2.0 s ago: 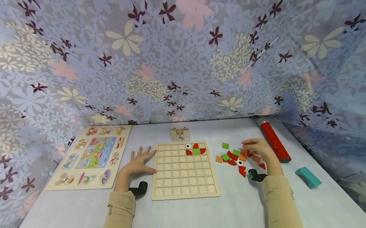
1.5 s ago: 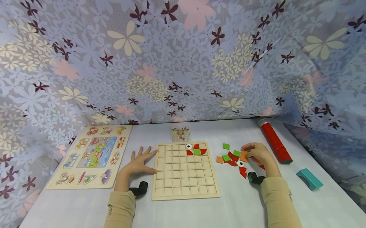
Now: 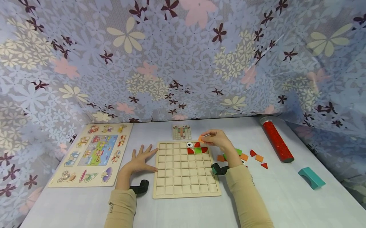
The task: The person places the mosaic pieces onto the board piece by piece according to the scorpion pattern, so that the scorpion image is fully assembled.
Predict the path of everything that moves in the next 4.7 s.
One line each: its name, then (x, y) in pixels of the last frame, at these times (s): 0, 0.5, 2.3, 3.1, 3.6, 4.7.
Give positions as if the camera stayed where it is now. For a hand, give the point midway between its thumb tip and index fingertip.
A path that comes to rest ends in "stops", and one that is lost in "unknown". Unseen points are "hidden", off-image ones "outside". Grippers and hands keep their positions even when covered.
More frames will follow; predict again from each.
orange square tile: (201, 139) (188, 144) (184, 152) stops
right hand: (206, 137) (194, 141) (192, 145) (207, 145) (217, 146) (252, 152)

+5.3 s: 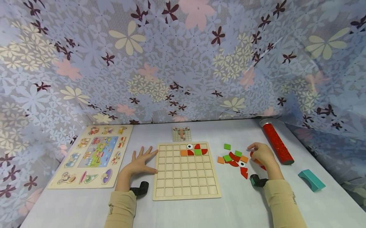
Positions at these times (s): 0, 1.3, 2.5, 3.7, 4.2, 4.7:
red quarter-circle tile: (252, 155) (200, 142) (176, 153) stops
right hand: (253, 154) (205, 139) (180, 151) (191, 144) (203, 141) (218, 140)

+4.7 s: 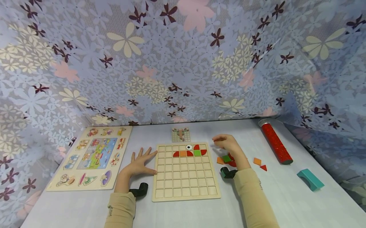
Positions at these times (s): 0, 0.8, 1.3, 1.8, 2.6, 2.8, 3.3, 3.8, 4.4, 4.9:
green square tile: (226, 147) (225, 147) (221, 142) (210, 139) (187, 141) (181, 144) (174, 147) (168, 152) stops
right hand: (217, 140) (228, 146) (223, 139) (215, 137) (192, 139) (186, 141) (179, 144) (174, 149) (174, 153) (174, 149)

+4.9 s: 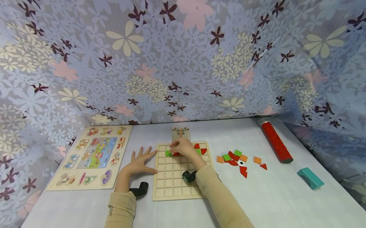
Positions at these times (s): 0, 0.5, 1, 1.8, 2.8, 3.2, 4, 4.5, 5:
red quarter-circle tile: (230, 154) (230, 154) (230, 154) (230, 154) (229, 153) (225, 147) (202, 138) (191, 139) (180, 142)
right hand: (174, 149) (189, 144) (203, 143) (231, 150) (232, 153) (227, 148) (205, 137) (194, 138) (184, 141)

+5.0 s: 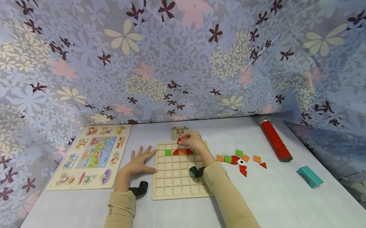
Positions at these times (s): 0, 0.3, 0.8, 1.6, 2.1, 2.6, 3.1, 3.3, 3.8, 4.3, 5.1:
red quarter-circle tile: (179, 141) (176, 141) (172, 144) (168, 145) stops
right hand: (183, 140) (180, 140) (176, 142) (173, 144) (173, 145) (173, 147) (173, 146) (173, 143) (181, 139) (199, 140) (232, 152)

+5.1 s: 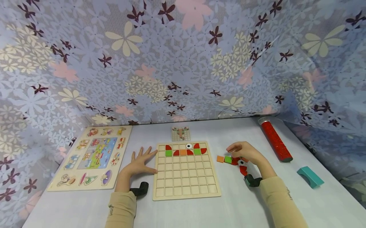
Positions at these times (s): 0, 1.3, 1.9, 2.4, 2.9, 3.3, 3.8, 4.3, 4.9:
red quarter-circle tile: (235, 159) (224, 148) (205, 136) (187, 137) (170, 142) (163, 151) stops
right hand: (232, 152) (227, 147) (208, 136) (192, 136) (174, 142) (167, 148) (167, 151) (167, 151) (174, 148)

